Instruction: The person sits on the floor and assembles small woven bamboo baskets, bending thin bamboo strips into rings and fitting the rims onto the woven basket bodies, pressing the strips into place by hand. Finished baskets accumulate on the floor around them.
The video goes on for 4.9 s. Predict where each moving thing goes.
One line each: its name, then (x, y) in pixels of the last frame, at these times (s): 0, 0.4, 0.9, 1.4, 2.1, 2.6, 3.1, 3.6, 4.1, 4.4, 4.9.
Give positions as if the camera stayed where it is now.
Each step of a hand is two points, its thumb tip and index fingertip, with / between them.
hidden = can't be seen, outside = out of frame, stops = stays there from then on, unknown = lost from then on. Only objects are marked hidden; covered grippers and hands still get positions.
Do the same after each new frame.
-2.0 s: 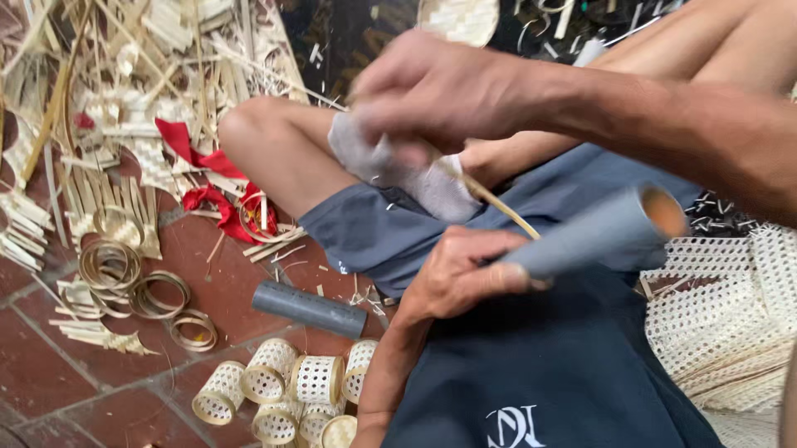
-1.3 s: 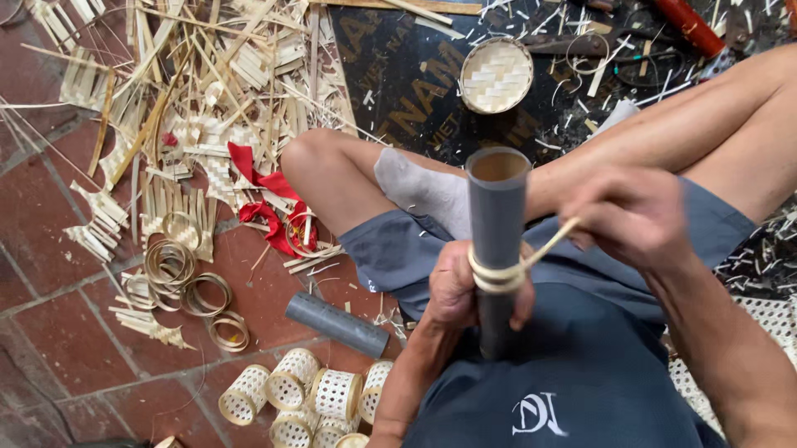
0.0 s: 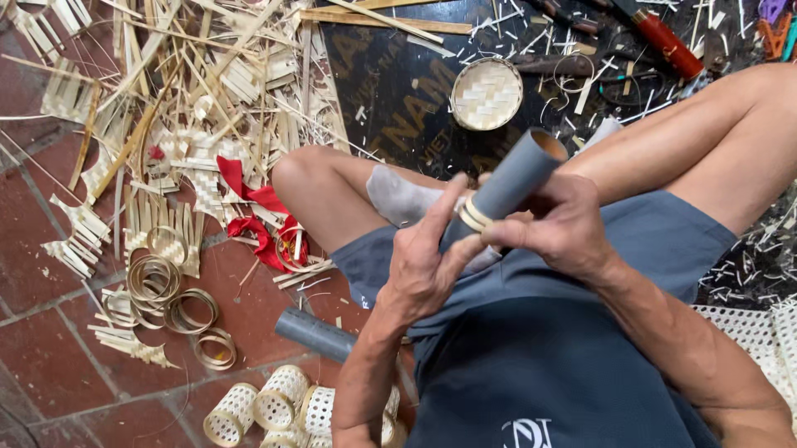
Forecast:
long grey plastic pipe: (498, 195) (476, 235) (284, 194) (389, 225) stops
thin bamboo rim strip: (473, 218) (446, 243) (404, 204) (427, 224) (457, 252) (450, 259) (445, 258) (444, 260) (465, 284) (461, 261) (446, 257)
dark-handled pliers: (563, 15) (563, 15) (563, 15) (563, 15) (592, 111) (561, 287) (548, 287) (534, 299) (552, 290) (569, 261) (546, 281)
left hand: (481, 240)/(458, 181) (452, 255)/(434, 211) (280, 167)/(271, 166) (398, 267)/(400, 254) (500, 267)/(504, 249) (512, 272)/(514, 262) (509, 276)/(506, 272) (501, 293)/(495, 292) (439, 209)/(429, 202) (406, 200)/(421, 201) (497, 269)/(499, 261)
right hand: (493, 228)/(489, 189) (453, 255)/(450, 213) (408, 228)/(407, 222) (425, 264)/(422, 256) (601, 134)/(588, 125) (558, 295)/(534, 254) (543, 293)/(532, 257) (542, 317)/(521, 311) (554, 299)/(533, 277) (574, 278)/(551, 237) (553, 289)/(541, 246)

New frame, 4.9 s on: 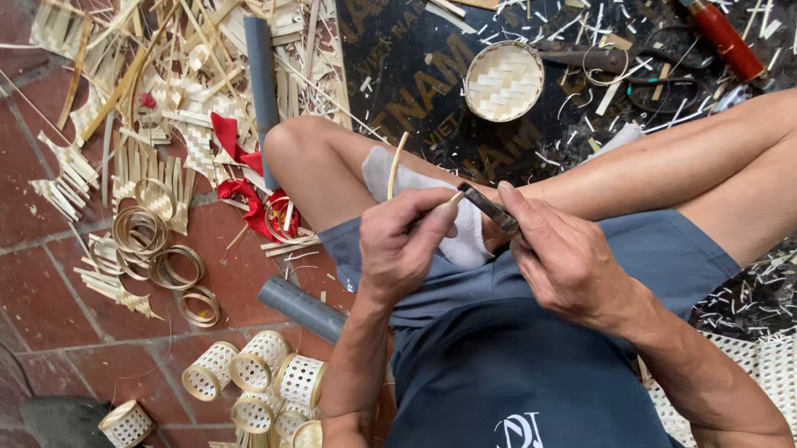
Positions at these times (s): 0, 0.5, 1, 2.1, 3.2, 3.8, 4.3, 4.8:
thin bamboo rim strip: (391, 184) (384, 186) (383, 187) (398, 160) (492, 69) (487, 76) (499, 79) (505, 84)
small woven bamboo basket: (503, 81) (503, 81) (503, 81) (503, 81) (486, 98) (484, 100) (495, 100) (501, 101)
dark-handled pliers: (496, 213) (476, 237) (474, 235) outside outside outside outside hidden
left hand: (450, 205)/(454, 195) (440, 222)/(436, 219) (433, 229)/(430, 224) (231, 195)/(262, 179) (468, 147)/(474, 133) (473, 135)/(467, 136) (474, 150)/(466, 134) (484, 149)/(481, 139)
right hand: (521, 242)/(509, 180) (487, 270)/(464, 244) (485, 263)/(472, 214) outside (502, 158)/(507, 148) (491, 147)/(499, 138) (493, 143)/(492, 136) (517, 144)/(507, 137)

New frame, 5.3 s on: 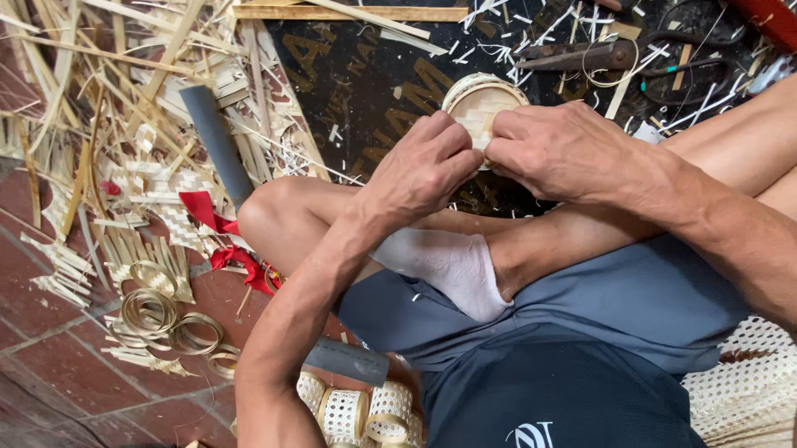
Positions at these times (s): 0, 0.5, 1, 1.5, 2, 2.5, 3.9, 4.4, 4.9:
thin bamboo rim strip: (484, 81) (473, 146) (427, 261) (415, 278) (416, 275) (428, 267) (471, 270) (474, 310) (484, 313)
small woven bamboo basket: (484, 115) (475, 183) (435, 294) (423, 309) (434, 306) (442, 303) (473, 301) (473, 310) (480, 308)
left hand: (468, 174)/(473, 162) (457, 250)/(473, 227) (439, 359)/(448, 346) (428, 362)/(440, 356) (423, 369)/(397, 372) (435, 358)/(434, 352) (458, 373)/(468, 352) (451, 398)/(439, 406) (464, 404)/(464, 401)
right hand: (505, 164)/(507, 155) (514, 236)/(500, 220) (500, 334)/(469, 321) (462, 353)/(450, 330) (447, 288)/(458, 277) (491, 280)/(487, 269) (531, 358)/(512, 346) (528, 384)/(518, 377) (541, 382)/(520, 363)

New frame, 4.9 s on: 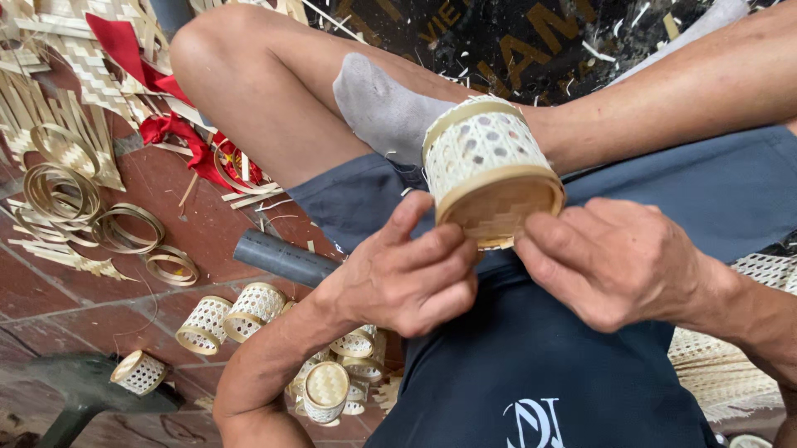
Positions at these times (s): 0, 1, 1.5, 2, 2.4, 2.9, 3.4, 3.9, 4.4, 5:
thin bamboo rim strip: (498, 174) outside outside outside outside outside outside outside outside outside
small woven bamboo basket: (491, 172) outside outside stops
red-handled pruning shears: hidden hidden hidden outside outside outside outside outside outside (665, 345)
left hand: (458, 276)/(461, 270) (464, 41)/(467, 32) outside (221, 51)/(236, 68) (259, 82)/(289, 97) (338, 113)/(350, 107) (225, 69)/(261, 106) (379, 60)/(373, 40) (636, 240)/(646, 226) (631, 325)/(635, 324)
right hand: (549, 256)/(532, 232) outside outside outside outside outside (777, 113)/outside outside outside (657, 321)/(730, 281)

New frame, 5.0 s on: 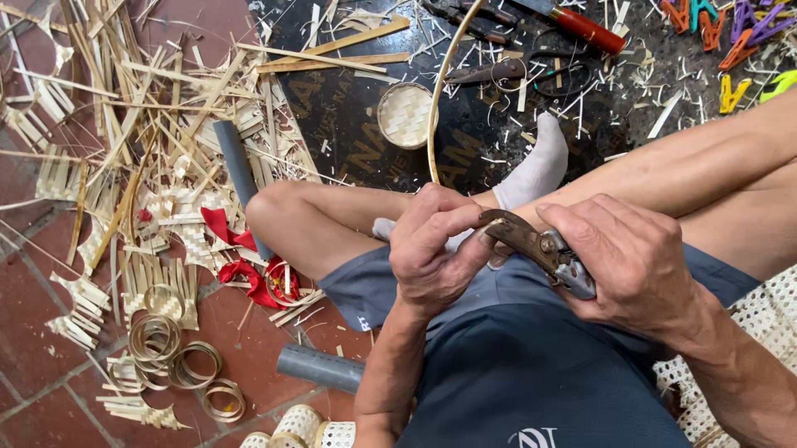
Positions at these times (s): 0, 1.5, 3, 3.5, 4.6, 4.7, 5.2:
thin bamboo rim strip: (433, 112) (335, 176) (401, 138) (452, 150) (411, 77) stops
red-handled pruning shears: (543, 249) hidden hidden (694, 198) hidden hidden hidden
left hand: (500, 225)/(483, 209) (290, 259)/(300, 248) (336, 208)/(349, 202) (357, 209)/(374, 208) (427, 129)/(424, 119) (427, 127)/(426, 120) (426, 134)/(418, 132)
right hand: (568, 264)/(559, 211) outside (643, 190)/(676, 163) (657, 139)/(663, 106) (460, 129)/(441, 119) (459, 128)/(440, 119) (436, 121)/(430, 113)

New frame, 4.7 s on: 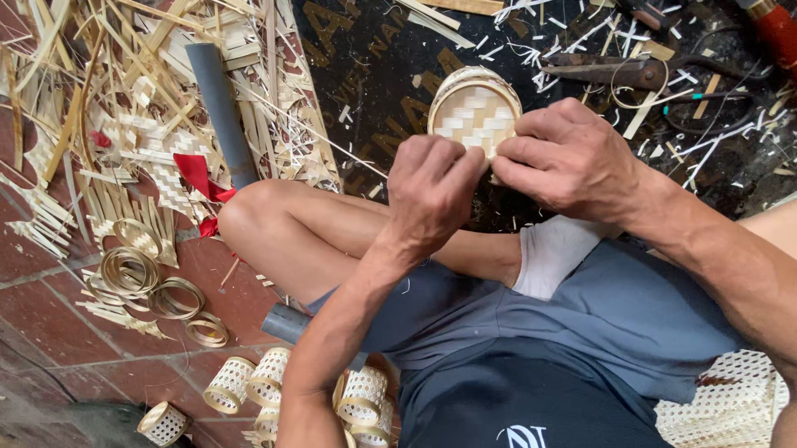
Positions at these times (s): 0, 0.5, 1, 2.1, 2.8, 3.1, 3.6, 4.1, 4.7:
thin bamboo rim strip: (474, 78) (473, 72) (476, 82) (476, 83) (497, 94) (519, 90) (484, 47) (698, 42) (687, 61)
small woven bamboo basket: (474, 116) (474, 110) (476, 115) (475, 120) (471, 121) (470, 117) (445, 98) (445, 98) (379, 139)
left hand: (478, 163)/(479, 154) (473, 166)/(462, 161) (461, 173)/(463, 161) (464, 175)/(470, 163) (464, 171)/(469, 162) (463, 173)/(470, 160) (439, 186)/(445, 178) (392, 102)/(377, 76) (339, 143)/(332, 128)
right hand: (522, 176)/(499, 158) (493, 155)/(488, 144) (505, 173)/(485, 155) (513, 175)/(491, 158) (505, 171)/(491, 154) (507, 173)/(489, 156) (518, 188)/(510, 183) (555, 119)/(561, 114) (474, 55)/(489, 54)

